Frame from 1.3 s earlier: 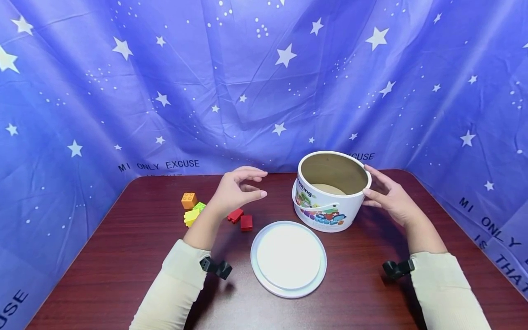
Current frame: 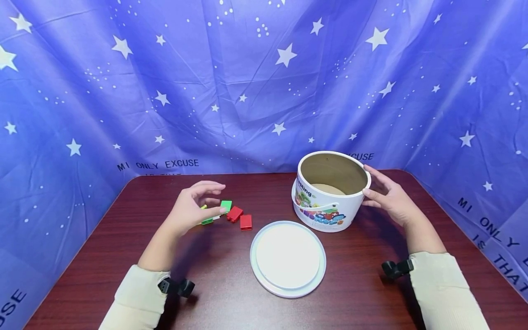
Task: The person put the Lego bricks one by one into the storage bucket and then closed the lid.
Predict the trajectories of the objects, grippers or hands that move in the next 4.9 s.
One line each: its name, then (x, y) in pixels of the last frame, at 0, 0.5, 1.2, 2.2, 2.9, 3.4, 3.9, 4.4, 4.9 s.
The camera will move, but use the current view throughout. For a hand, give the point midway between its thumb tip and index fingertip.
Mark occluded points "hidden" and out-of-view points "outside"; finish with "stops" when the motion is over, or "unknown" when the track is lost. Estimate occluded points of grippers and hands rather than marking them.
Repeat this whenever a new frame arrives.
yellow Lego brick: (192, 217) (192, 217) (192, 217) (192, 217) (189, 216) (191, 209) (200, 201) (214, 196) (229, 193)
left hand: (227, 200) (211, 204) (190, 213) (191, 218) (190, 217) (190, 211) (200, 204) (213, 200) (229, 196)

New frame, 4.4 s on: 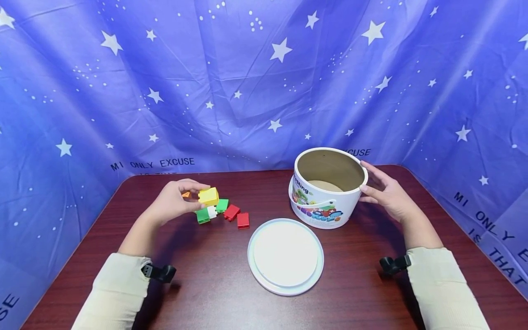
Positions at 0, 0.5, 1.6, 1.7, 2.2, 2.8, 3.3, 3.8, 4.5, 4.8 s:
yellow Lego brick: (209, 196) (224, 193) (259, 188) (262, 186) (283, 178) (306, 170) (317, 163) hidden hidden hidden
left hand: (209, 199) (225, 195) (261, 189) (264, 188) (285, 178) (309, 169) (321, 162) (318, 159) (306, 166) (299, 171)

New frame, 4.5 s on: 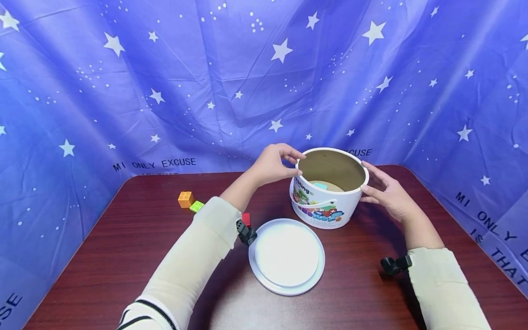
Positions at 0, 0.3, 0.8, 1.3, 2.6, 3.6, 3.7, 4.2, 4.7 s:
left hand: (307, 166) (299, 171) (288, 177) (278, 184) (230, 194) (193, 199) (191, 199) stops

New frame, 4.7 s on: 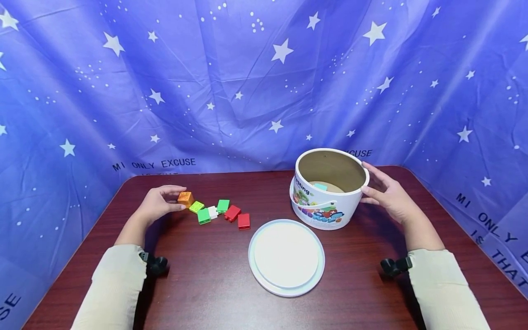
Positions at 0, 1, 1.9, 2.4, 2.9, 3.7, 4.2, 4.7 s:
orange Lego brick: (186, 199) (180, 198) (195, 202) (204, 204) (215, 205) (237, 208) (250, 206) (264, 200)
left hand: (187, 199) (183, 196) (199, 202) (210, 203) (220, 205) (243, 208) (257, 206) (271, 201)

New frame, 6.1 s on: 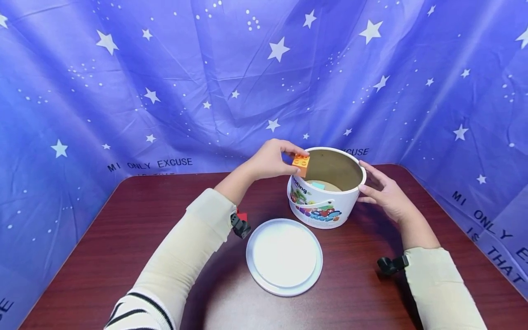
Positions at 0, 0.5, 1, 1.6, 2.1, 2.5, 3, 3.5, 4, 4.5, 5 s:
orange Lego brick: (301, 165) (306, 164) (309, 180) stops
left hand: (308, 164) (313, 159) (307, 161) (297, 175) (285, 183) (275, 192) (260, 197) (240, 199) (220, 200) (204, 203) (202, 209)

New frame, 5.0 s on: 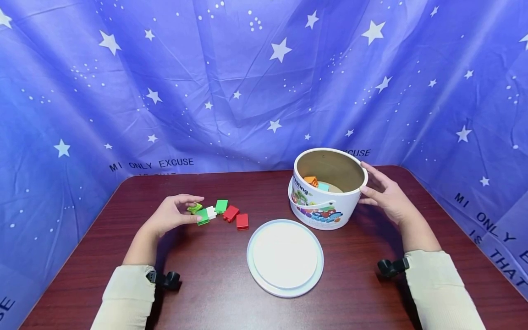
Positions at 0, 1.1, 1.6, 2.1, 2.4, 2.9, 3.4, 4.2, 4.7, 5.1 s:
lime green Lego brick: (195, 208) (193, 212) (191, 212) (195, 205) (200, 202) (212, 200) (227, 200) (259, 193) (291, 183) (306, 174)
left hand: (204, 210) (198, 214) (195, 213) (199, 207) (205, 204) (216, 203) (232, 203) (264, 195) (297, 184) (312, 176)

